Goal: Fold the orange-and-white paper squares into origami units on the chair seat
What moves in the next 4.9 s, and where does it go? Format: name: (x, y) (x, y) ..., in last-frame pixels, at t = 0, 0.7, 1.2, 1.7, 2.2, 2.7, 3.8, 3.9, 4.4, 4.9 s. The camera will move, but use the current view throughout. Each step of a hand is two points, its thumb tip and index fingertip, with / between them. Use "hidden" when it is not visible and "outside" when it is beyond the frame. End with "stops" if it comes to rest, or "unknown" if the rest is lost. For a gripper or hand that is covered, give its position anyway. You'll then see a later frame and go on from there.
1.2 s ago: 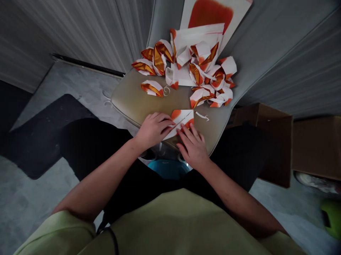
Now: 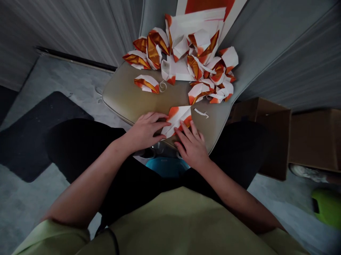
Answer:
orange-and-white folded paper square: (177, 120) (177, 120) (177, 120) (177, 121) (177, 119) (177, 120) (175, 121) (173, 121) stops
left hand: (166, 136)/(170, 126) (165, 139)/(170, 126) (162, 141)/(170, 126) (166, 134)/(169, 125) (166, 136)/(168, 125) (169, 131)/(171, 117) (168, 116)/(169, 110) (165, 115)/(166, 114) (163, 115)/(166, 112) (168, 118)/(169, 113)
right hand: (177, 142)/(175, 128) (177, 139)/(182, 121) unknown

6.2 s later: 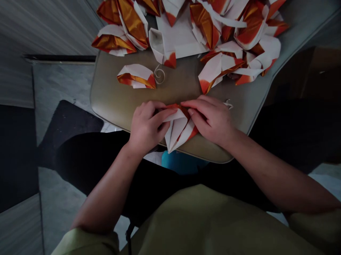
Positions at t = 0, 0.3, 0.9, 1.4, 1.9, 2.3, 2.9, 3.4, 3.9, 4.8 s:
left hand: (168, 119)/(175, 110) (172, 125)/(179, 117) (173, 113)/(171, 103) (177, 123)/(176, 112) (181, 123)/(178, 109) (181, 125)/(178, 111) (184, 128)/(177, 111) (182, 126)/(175, 110) (170, 120)/(176, 111) (177, 136)/(177, 112)
right hand: (190, 110)/(180, 106) (183, 114)/(179, 107) (180, 121)/(179, 108) (184, 111)/(184, 111) (184, 112)/(183, 114) (184, 112)/(183, 115) (188, 112)/(182, 114) (188, 112)/(181, 111) (187, 117)/(179, 115) (186, 112)/(180, 109)

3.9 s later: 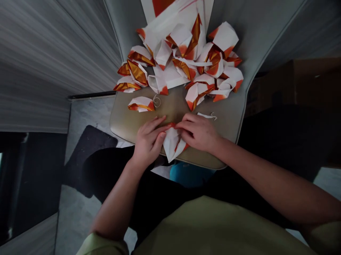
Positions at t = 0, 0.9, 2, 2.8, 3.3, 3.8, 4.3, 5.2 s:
left hand: (164, 132)/(170, 125) (174, 146)/(171, 126) (154, 127)/(158, 124) (156, 125)/(158, 125) (160, 127)/(155, 128) (167, 133)/(169, 130) (171, 135)/(168, 131) (171, 137)/(167, 132)

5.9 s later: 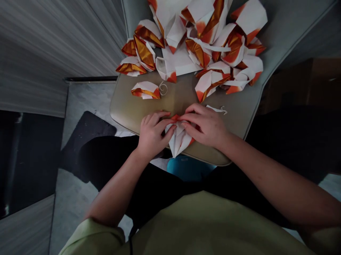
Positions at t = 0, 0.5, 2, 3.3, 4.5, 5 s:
left hand: (174, 126)/(174, 122) (174, 126)/(176, 117) (179, 134)/(175, 114) (177, 127)/(177, 121) (174, 125)/(175, 122) (172, 128)/(173, 128)
right hand: (182, 124)/(178, 120) (180, 123)/(178, 121) (188, 122)/(186, 126) (181, 126)/(179, 118) (182, 122)/(180, 121) (180, 129)/(178, 125)

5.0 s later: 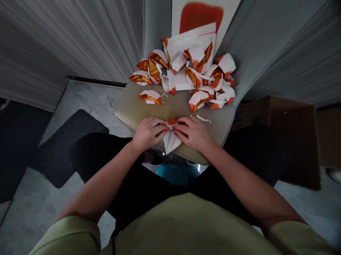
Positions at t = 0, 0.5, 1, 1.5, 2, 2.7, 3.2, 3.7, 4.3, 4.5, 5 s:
orange-and-white folded paper square: (171, 137) (172, 135) (178, 128) (182, 127) (184, 126) (185, 130) (184, 131) stops
left hand: (167, 130)/(168, 130) (166, 134)/(167, 131) (170, 132)/(167, 130) (174, 125)/(171, 123) (174, 125)/(176, 122) (175, 123)/(179, 118) (180, 118)/(187, 112) (179, 120)/(188, 118) (179, 124)/(186, 127) (178, 128)/(184, 129) (179, 131)/(184, 130)
right hand: (174, 131)/(173, 128) (175, 133)/(173, 132) (184, 131)/(186, 118) (190, 127)/(187, 118) (192, 120)/(191, 120) (191, 122)/(190, 117) (190, 124)/(189, 119) (206, 122)/(198, 120) (190, 126)/(188, 124) (190, 126)/(188, 124) (186, 130)/(186, 117)

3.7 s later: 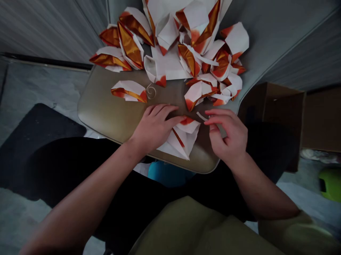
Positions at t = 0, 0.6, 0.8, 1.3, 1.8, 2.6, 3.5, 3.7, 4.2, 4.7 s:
left hand: (172, 122)/(183, 118) (174, 129)/(182, 131) (173, 134)/(180, 134) (174, 137)/(179, 134) (175, 138)/(180, 135) (176, 138)/(178, 134) (179, 143)/(178, 134) (181, 145)/(180, 134) (169, 131)/(177, 123) (166, 138)/(169, 136)
right hand: (209, 126)/(198, 124) (188, 130)/(184, 126) (187, 129)/(183, 126) (183, 135)/(181, 117) (189, 137)/(189, 121) (194, 128)/(191, 123) (191, 126)/(188, 122) (187, 130)/(185, 119) (181, 140)/(181, 122) (185, 129)/(183, 120)

